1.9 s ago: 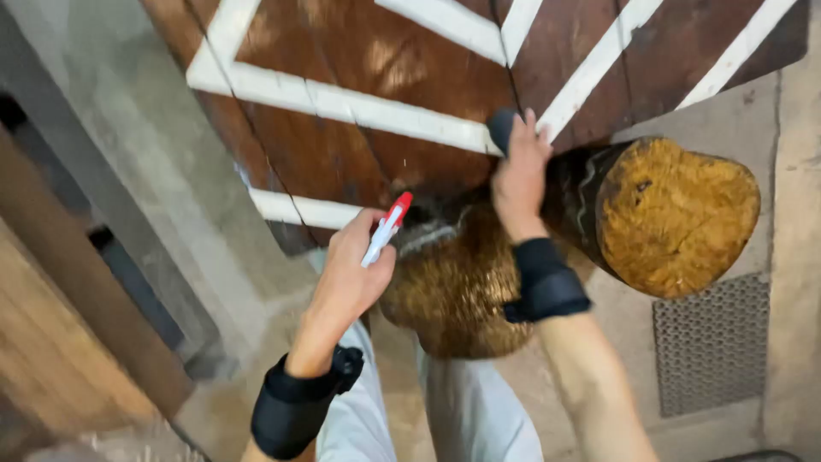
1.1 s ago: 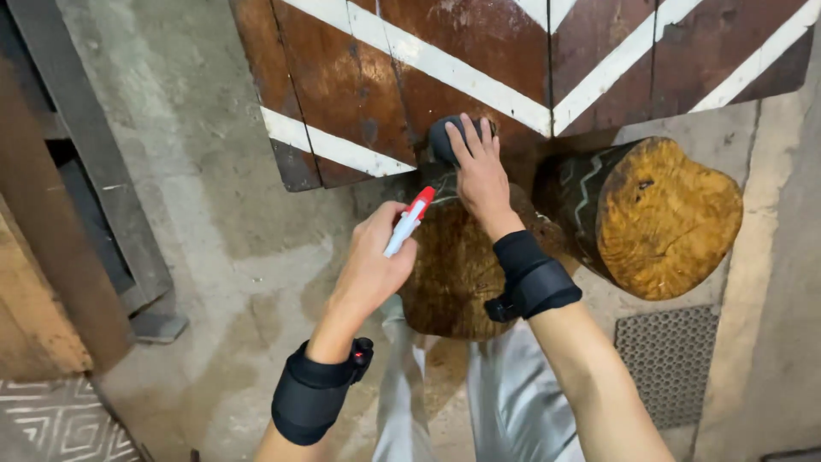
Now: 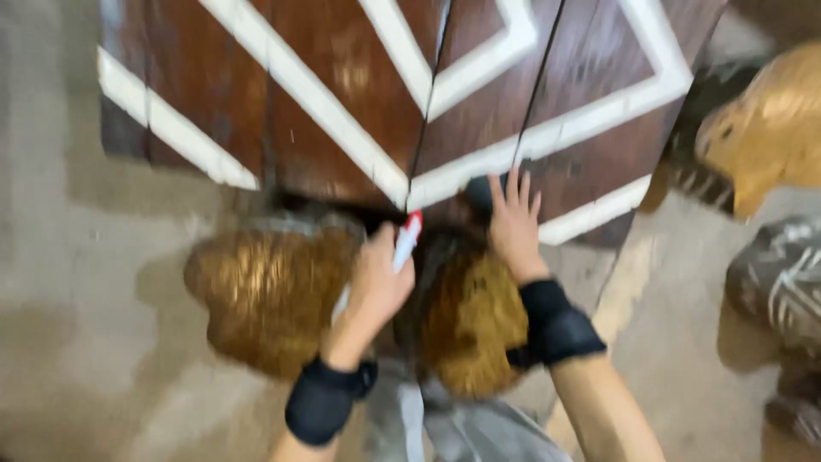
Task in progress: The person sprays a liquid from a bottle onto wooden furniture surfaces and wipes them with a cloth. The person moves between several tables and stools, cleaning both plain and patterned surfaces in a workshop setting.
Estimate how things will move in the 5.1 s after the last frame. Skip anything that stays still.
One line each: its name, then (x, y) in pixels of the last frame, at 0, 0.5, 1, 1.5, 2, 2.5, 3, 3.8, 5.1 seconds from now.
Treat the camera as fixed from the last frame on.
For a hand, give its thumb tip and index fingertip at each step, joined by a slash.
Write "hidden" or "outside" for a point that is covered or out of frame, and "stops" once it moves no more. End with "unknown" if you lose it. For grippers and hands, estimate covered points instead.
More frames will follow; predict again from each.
white spray bottle with red nozzle: (403, 249) (445, 233) (458, 264) (466, 278) (499, 205) (500, 157) (482, 147) outside outside
dark gray cloth: (485, 193) (489, 191) (457, 135) (494, 122) (525, 86) (505, 119) (444, 75) outside outside
left hand: (402, 247)/(397, 241) (445, 233)/(439, 225) (460, 267)/(449, 250) (468, 279)/(454, 264) (500, 205)/(485, 188) (501, 158)/(486, 146) (484, 150)/(472, 132) outside outside
right hand: (502, 209)/(494, 171) (504, 208)/(497, 172) (449, 156)/(457, 107) (504, 131)/(484, 104) (547, 84)/(524, 70) (526, 126)/(489, 117) (469, 91)/(439, 73) outside outside

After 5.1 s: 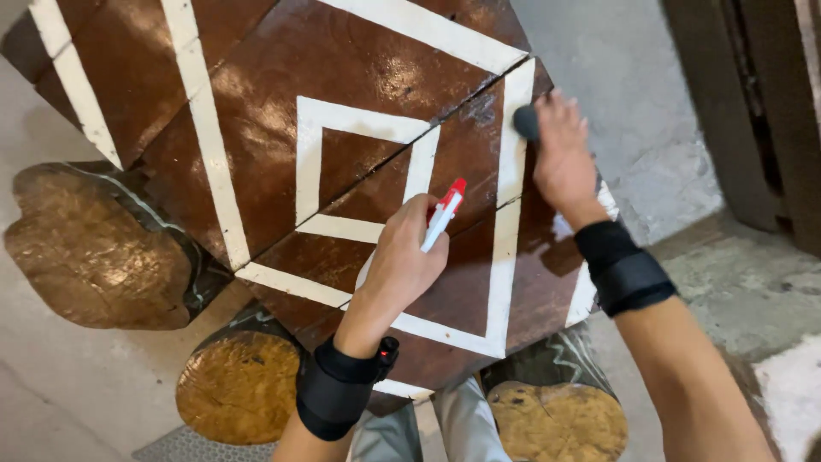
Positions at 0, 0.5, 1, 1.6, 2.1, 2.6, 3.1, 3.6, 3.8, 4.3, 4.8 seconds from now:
white spray bottle with red nozzle: (437, 225) (455, 278) (535, 260) (531, 266) (529, 302) (503, 285) (535, 284) (494, 277) (479, 262) (447, 252) (420, 324)
dark gray cloth: (530, 122) (527, 250) (547, 253) (572, 257) (564, 244) (557, 232) (571, 211) (605, 198) (514, 163) (520, 133) (559, 254)
left hand: (437, 230)/(436, 207) (454, 280)/(453, 262) (533, 277)/(518, 245) (532, 268)/(531, 251) (598, 322)/(610, 301) (565, 295)/(579, 268) (531, 287)/(539, 270) (491, 278)/(498, 264) (475, 267)/(480, 248) (447, 255)/(448, 235) (414, 325)/(412, 316)
right hand: (551, 146)/(544, 100) (546, 267)/(532, 231) (507, 303)/(506, 273) (534, 262)/(534, 227) (527, 316)/(552, 296) (551, 249)/(574, 225) (550, 226)/(586, 192) (598, 215)/(631, 183) (526, 182)/(528, 141) (525, 155)/(531, 114) (549, 280)/(561, 252)

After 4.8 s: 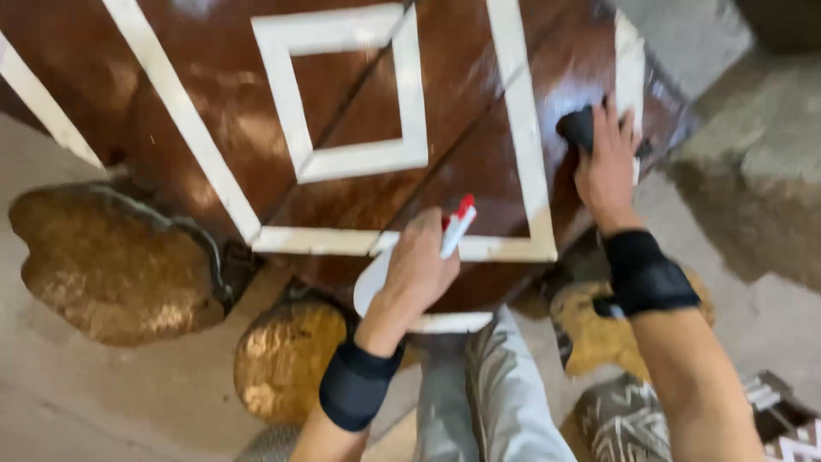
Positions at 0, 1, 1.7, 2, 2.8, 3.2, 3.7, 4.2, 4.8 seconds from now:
white spray bottle with red nozzle: (453, 236) (428, 336) (419, 329) (403, 337) (364, 393) (356, 424) (366, 423) (419, 402) (434, 395)
dark gray cloth: (582, 128) (461, 288) (489, 161) (439, 148) (404, 333) (359, 264) (390, 277) (509, 267) (505, 286)
left hand: (448, 239)/(441, 230) (427, 336)/(425, 321) (421, 331)/(415, 312) (406, 337)/(398, 318) (367, 396)/(357, 380) (360, 425)/(349, 410) (368, 425)/(359, 410) (419, 401)/(412, 390) (435, 397)/(426, 383)
right hand: (580, 163)/(584, 124) (476, 306)/(443, 287) (508, 162)/(483, 153) (460, 156)/(431, 136) (426, 343)/(390, 332) (376, 275)/(352, 256) (403, 294)/(382, 275) (525, 284)/(503, 266) (535, 294)/(500, 285)

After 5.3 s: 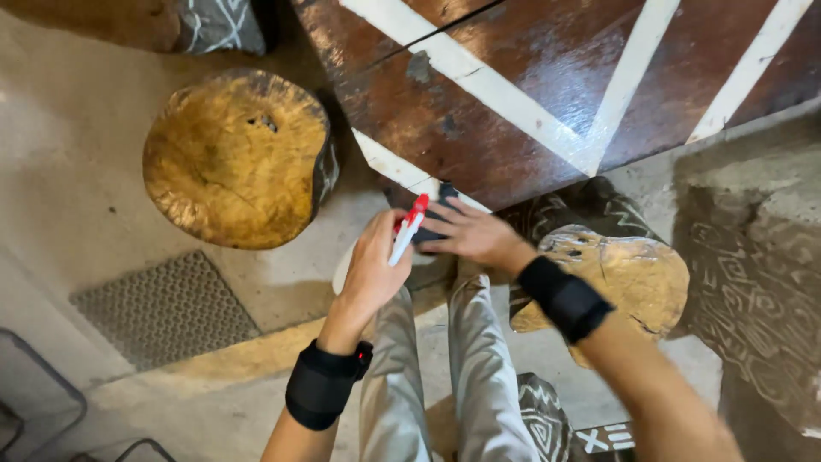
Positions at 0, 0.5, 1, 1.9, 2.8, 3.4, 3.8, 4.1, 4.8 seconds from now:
white spray bottle with red nozzle: (404, 239) (442, 230) (473, 197) (414, 163) (363, 209) (324, 250) (295, 232) (278, 250) outside
dark gray cloth: (434, 216) (573, 182) (600, 125) (563, 0) (476, 86) (510, 126) (351, 113) (472, 166) (762, 327)
left hand: (405, 238)/(403, 218) (444, 232)/(447, 210) (476, 197)/(483, 169) (423, 162)/(425, 131) (371, 213)/(372, 183) (332, 251)/(325, 223) (296, 234)/(287, 205) (285, 256)/(276, 223) unknown
right hand: (453, 247)/(420, 246) (577, 214)/(540, 196) (622, 149)/(599, 125) (586, 27)/outside (476, 129)/(464, 80) (533, 151)/(494, 133) (369, 143)/(333, 120) (512, 192)/(475, 163) outside

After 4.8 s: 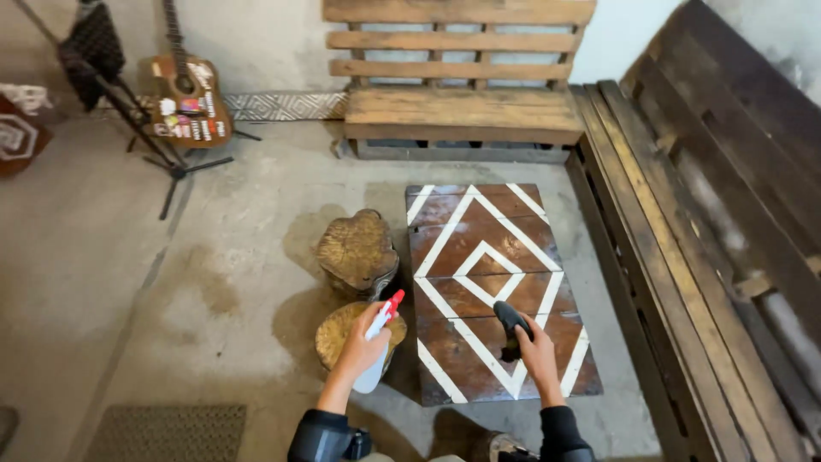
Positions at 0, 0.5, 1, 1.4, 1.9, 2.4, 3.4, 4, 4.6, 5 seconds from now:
white spray bottle with red nozzle: (376, 334) (344, 367) (259, 400) (204, 400) (115, 357) outside outside outside outside outside
dark gray cloth: (511, 325) (464, 307) (375, 310) (334, 301) (246, 244) (91, 250) outside outside outside outside
left hand: (384, 330)/(392, 307) (351, 353)/(355, 325) (268, 384)/(276, 356) (212, 389)/(218, 355) (122, 336)/(120, 319) outside outside outside outside outside
right hand: (516, 326)/(520, 312) (470, 304)/(471, 288) (380, 316)/(381, 297) (341, 308)/(343, 291) (253, 245)/(253, 234) (92, 245)/(89, 239) outside outside outside outside

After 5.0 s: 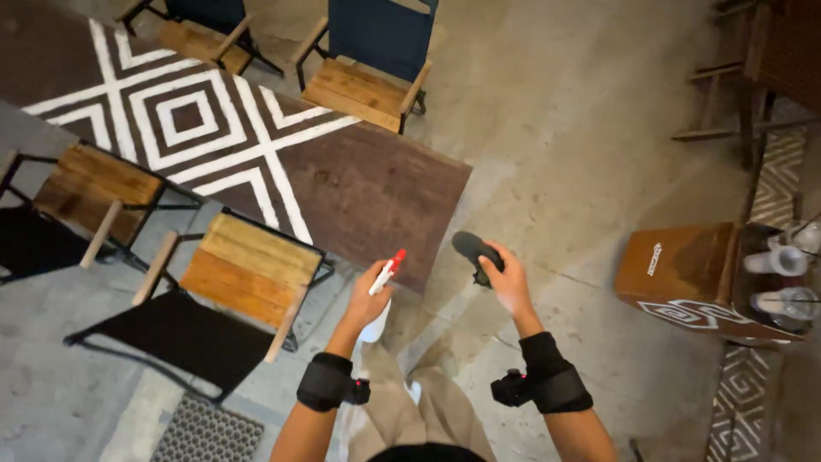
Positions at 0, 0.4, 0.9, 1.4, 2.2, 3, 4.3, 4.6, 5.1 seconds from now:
white spray bottle with red nozzle: (381, 289) (386, 235) (397, 223) (389, 215) (396, 208) (374, 265) (386, 269) (395, 238) (403, 197)
dark gray cloth: (476, 253) (447, 231) (440, 218) (428, 207) (466, 175) (415, 203) (417, 272) (426, 192) (464, 169)
left hand: (387, 285)/(392, 265) (391, 237)/(395, 220) (396, 223)/(399, 216) (390, 214)/(391, 205) (398, 208)/(400, 198) (375, 267)/(374, 256) (387, 270)/(386, 258) (395, 236)/(394, 229) (402, 197)/(402, 188)
right hand: (483, 256)/(486, 242) (449, 233)/(455, 224) (438, 227)/(450, 212) (421, 219)/(418, 203) (466, 186)/(470, 171) (413, 215)/(411, 198) (431, 280)/(411, 270) (428, 204)/(424, 189) (467, 177)/(465, 162)

